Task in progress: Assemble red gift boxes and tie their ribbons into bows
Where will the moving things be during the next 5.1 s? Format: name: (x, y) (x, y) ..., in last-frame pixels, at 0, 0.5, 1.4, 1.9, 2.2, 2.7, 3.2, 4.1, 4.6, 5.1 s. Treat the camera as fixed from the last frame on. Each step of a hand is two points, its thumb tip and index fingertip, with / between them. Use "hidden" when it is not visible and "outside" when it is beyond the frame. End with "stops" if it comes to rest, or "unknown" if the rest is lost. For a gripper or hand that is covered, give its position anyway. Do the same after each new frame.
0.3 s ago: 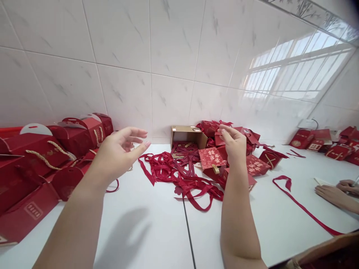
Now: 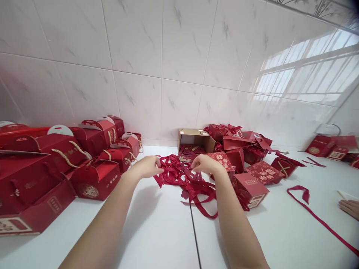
small red gift box with cord handle: (96, 180) (96, 180) (96, 180) (103, 185) (104, 184) (147, 188) (154, 191) (157, 189) (158, 190) (165, 216)
red satin ribbon: hidden (171, 174) (179, 148) (180, 183) (215, 167) (224, 179) (181, 188) (178, 184) (189, 169) (225, 205)
left hand: (162, 172)/(160, 169) (168, 171)/(167, 170) (150, 153)/(148, 145) (114, 167)/(100, 159) (112, 177)/(96, 163) (141, 190)/(155, 165) (161, 179)/(165, 166) (166, 170)/(166, 173) (158, 175)/(154, 158) (165, 202)/(167, 183)
right hand: (190, 169)/(191, 169) (171, 165)/(171, 165) (207, 138)/(205, 136) (221, 136)/(218, 134) (241, 129)/(242, 127) (228, 134)/(227, 132) (178, 177)/(183, 180) (170, 172)/(172, 172) (195, 156)/(196, 157) (301, 171)/(284, 167)

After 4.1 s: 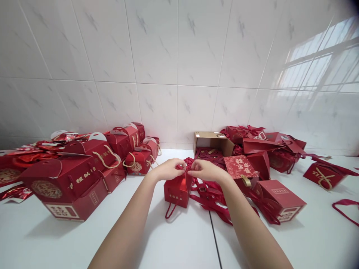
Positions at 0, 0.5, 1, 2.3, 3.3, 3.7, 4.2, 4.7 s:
small red gift box with cord handle: (177, 189) (178, 191) (185, 221) outside (196, 262) (197, 266) stops
red satin ribbon: (196, 185) (209, 171) (251, 211) (179, 219) (195, 220) (194, 231) (194, 217) (193, 217)
left hand: (185, 171)/(185, 174) (178, 175)/(173, 159) (185, 202)/(186, 184) (176, 216)/(174, 224) (182, 213)/(178, 220) (178, 229)/(164, 241) (168, 227)/(160, 235) (159, 213)/(166, 221)
right hand: (189, 173)/(190, 174) (215, 158)/(216, 159) (352, 179)/(328, 173) (181, 212)/(182, 227) (210, 222)/(212, 215) (208, 224)/(226, 237) (238, 232)/(241, 230) (231, 238)/(221, 229)

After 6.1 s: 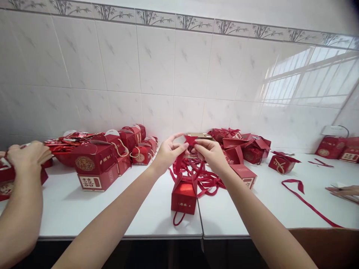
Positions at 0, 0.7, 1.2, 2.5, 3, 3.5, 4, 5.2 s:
small red gift box with cord handle: (184, 197) (184, 197) (184, 197) (187, 206) (184, 207) (184, 205) (183, 203) (271, 159)
red satin ribbon: (188, 153) (182, 162) (187, 180) (185, 186) (186, 191) (184, 189) (183, 190) (274, 149)
left hand: (190, 144)/(184, 134) (178, 146)/(183, 145) (145, 181)/(152, 174) (182, 183)/(184, 194) (180, 192)/(190, 192) (180, 189)/(181, 192) (179, 184)/(175, 194) (159, 200)/(160, 187)
right hand: (193, 145)/(192, 145) (195, 159)/(184, 158) (234, 174)/(230, 173) (189, 184)/(193, 193) (188, 196)/(190, 197) (189, 193)/(194, 195) (198, 188)/(201, 189) (256, 161)/(291, 161)

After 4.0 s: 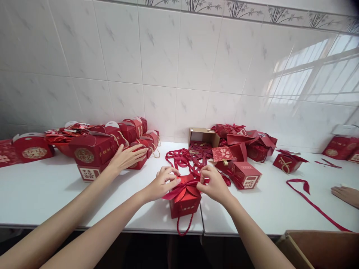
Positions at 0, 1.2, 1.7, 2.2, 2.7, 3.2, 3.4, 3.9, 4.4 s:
small red gift box with cord handle: (185, 199) (281, 157) (272, 171) (272, 171) (272, 171) hidden hidden hidden hidden
small red gift box with gold lettering: (137, 157) (137, 157) (133, 157) (163, 186) (174, 196) stops
red satin ribbon: (184, 186) (286, 147) (277, 162) (277, 162) (277, 162) hidden hidden hidden hidden
red satin ribbon: hidden (204, 184) (204, 184) (196, 183) (198, 184) (198, 188) stops
left hand: (180, 179)/(176, 190) (159, 195)/(161, 181) (142, 159)/(138, 152) (155, 194)/(165, 183) (173, 191)/(182, 183) (180, 184)/(186, 181) stops
right hand: (200, 185)/(204, 186) (264, 159)/(303, 161) (202, 184)/(196, 178) (196, 184)/(196, 184) (196, 178)/(200, 183) (189, 183)/(194, 188) (188, 185)/(190, 189) (193, 184)/(191, 188) (191, 181)/(192, 187)

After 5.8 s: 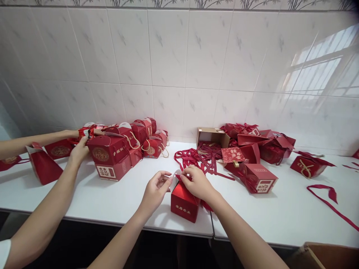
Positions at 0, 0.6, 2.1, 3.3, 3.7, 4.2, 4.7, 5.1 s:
red satin ribbon: (182, 178) (182, 180) (191, 178) (192, 175) (192, 175) (191, 159) (192, 166) (191, 183)
left hand: (174, 177)/(172, 177) (166, 180)/(159, 186) (168, 178)/(173, 181) (186, 131)/(187, 130) (192, 133)/(194, 140) (189, 151)/(183, 164) (165, 165)/(165, 168) (157, 183)/(155, 186)
right hand: (182, 176)/(181, 181) (195, 172)/(192, 170) (214, 181)/(209, 180) (212, 133)/(208, 135) (203, 133)/(202, 134) (200, 153)/(192, 154) (231, 160)/(225, 156) (230, 179)/(231, 172)

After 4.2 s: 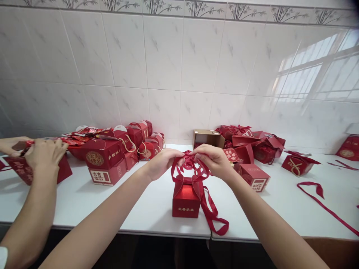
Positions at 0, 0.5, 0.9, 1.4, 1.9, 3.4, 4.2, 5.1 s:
red satin ribbon: (188, 161) (189, 167) (188, 184) (189, 185) (192, 187) (189, 185) (184, 185) (184, 185)
left hand: (186, 153)/(180, 166) (162, 167)/(163, 171) (154, 185)/(152, 189) (179, 182)/(171, 188) (180, 178)/(176, 193) (187, 184)/(189, 188) (178, 182)/(174, 191) (174, 181)/(171, 186)
right hand: (197, 154)/(189, 156) (226, 160)/(221, 157) (226, 179)/(227, 172) (200, 180)/(201, 177) (203, 181)/(207, 190) (193, 186)/(192, 188) (198, 186)/(198, 182) (196, 208)/(190, 178)

